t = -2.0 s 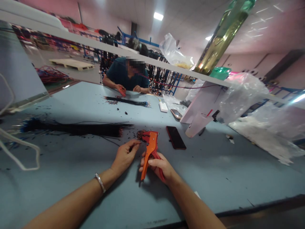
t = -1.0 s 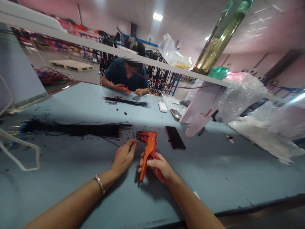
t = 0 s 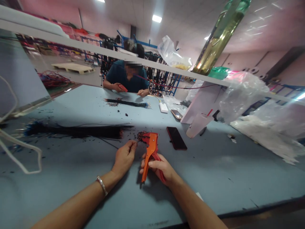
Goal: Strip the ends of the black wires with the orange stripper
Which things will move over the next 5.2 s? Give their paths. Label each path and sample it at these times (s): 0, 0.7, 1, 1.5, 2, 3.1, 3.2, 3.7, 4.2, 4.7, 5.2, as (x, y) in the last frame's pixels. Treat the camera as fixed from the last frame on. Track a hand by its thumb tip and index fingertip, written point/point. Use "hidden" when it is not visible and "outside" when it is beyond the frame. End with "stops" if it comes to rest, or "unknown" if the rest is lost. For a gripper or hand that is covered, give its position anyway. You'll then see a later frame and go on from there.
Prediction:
orange wire stripper: (151, 151) (151, 151) (152, 149) (153, 151) (153, 149) (154, 149) (154, 148) (155, 148) (155, 147) (155, 147) (159, 147)
right hand: (149, 164)/(145, 158) (149, 161)/(145, 154) (149, 159)/(145, 153) (152, 163)/(147, 157) (152, 161)/(147, 155) (152, 160)/(147, 154) (152, 160)/(147, 155) (155, 161)/(148, 155) (156, 159)/(149, 153) (153, 157)/(149, 151) (154, 154)/(152, 149)

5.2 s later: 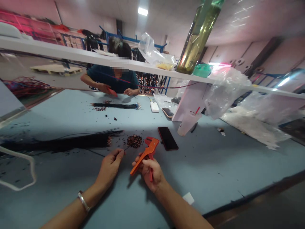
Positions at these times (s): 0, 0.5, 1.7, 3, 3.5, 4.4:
orange wire stripper: (148, 153) (148, 154) (156, 148) (143, 155) (140, 161) (139, 164)
single black wire: (102, 156) (101, 156) (100, 156) (95, 157) (97, 155) (99, 155)
left hand: (125, 151)/(126, 156) (124, 151)/(126, 155) (120, 153)/(122, 154) (119, 150)/(121, 151) (121, 151)/(123, 152) (124, 153)/(125, 156)
right hand: (144, 161)/(142, 155) (143, 161)/(141, 156) (158, 161)/(149, 153) (144, 169)/(135, 161) (142, 175)/(132, 171) (140, 181)/(132, 176)

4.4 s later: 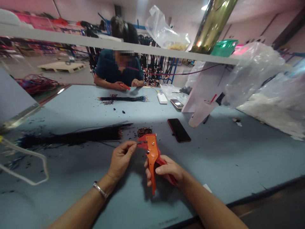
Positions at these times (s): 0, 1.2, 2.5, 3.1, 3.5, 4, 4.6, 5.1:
right hand: (156, 172)/(147, 167) (155, 176)/(153, 173) (156, 176)/(150, 171) (154, 177)/(152, 171) (152, 175)/(152, 171) stops

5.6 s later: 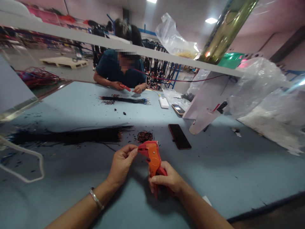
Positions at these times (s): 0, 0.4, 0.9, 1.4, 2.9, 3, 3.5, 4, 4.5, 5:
right hand: (151, 181)/(150, 177) (151, 181)/(150, 176) (153, 181)/(149, 174) (153, 185)/(149, 178) (148, 174)/(151, 175) (148, 173)/(151, 175) (148, 172)/(151, 174) (154, 172)/(149, 168) (153, 176)/(148, 171) (150, 178)/(149, 174)

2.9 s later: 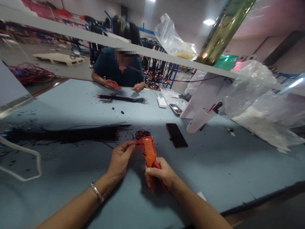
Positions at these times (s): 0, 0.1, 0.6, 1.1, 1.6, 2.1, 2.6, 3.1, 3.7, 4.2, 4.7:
orange wire stripper: (151, 157) (151, 157) (150, 156) (152, 156) (151, 158) (151, 159) (152, 160) (152, 159) (156, 154) (148, 157) (142, 161)
right hand: (146, 172)/(149, 173) (145, 171)/(149, 173) (146, 170)/(149, 172) (151, 170)/(147, 166) (151, 174)/(146, 169) (147, 175)/(147, 172) (147, 175)/(148, 174) (147, 174)/(151, 176) (152, 166)/(150, 161) (152, 166)/(150, 155) (151, 170)/(148, 157)

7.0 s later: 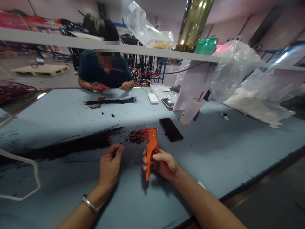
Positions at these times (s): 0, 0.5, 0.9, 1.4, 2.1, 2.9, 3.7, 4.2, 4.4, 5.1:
orange wire stripper: (152, 147) (152, 147) (152, 146) (145, 176) (140, 169) (155, 143) (145, 157) (146, 159) stops
single black wire: (99, 158) (98, 159) (97, 159) (90, 159) (95, 159) (101, 156) (100, 157) (101, 157) stops
left hand: (125, 147)/(125, 150) (127, 149)/(128, 153) (124, 148)/(125, 151) (114, 146)/(114, 147) (115, 145)/(116, 147) (122, 146)/(125, 150) (126, 149)/(128, 150) (128, 150)/(130, 152) (127, 150)/(129, 153) (128, 153)/(130, 157)
right hand: (153, 157)/(145, 154) (155, 159)/(143, 153) (153, 164)/(147, 156) (160, 183)/(146, 166) (152, 175)/(143, 159) (159, 152)/(149, 146) (151, 171)/(142, 165) (152, 172)/(142, 166) (152, 171)/(143, 165) (151, 175)/(143, 168)

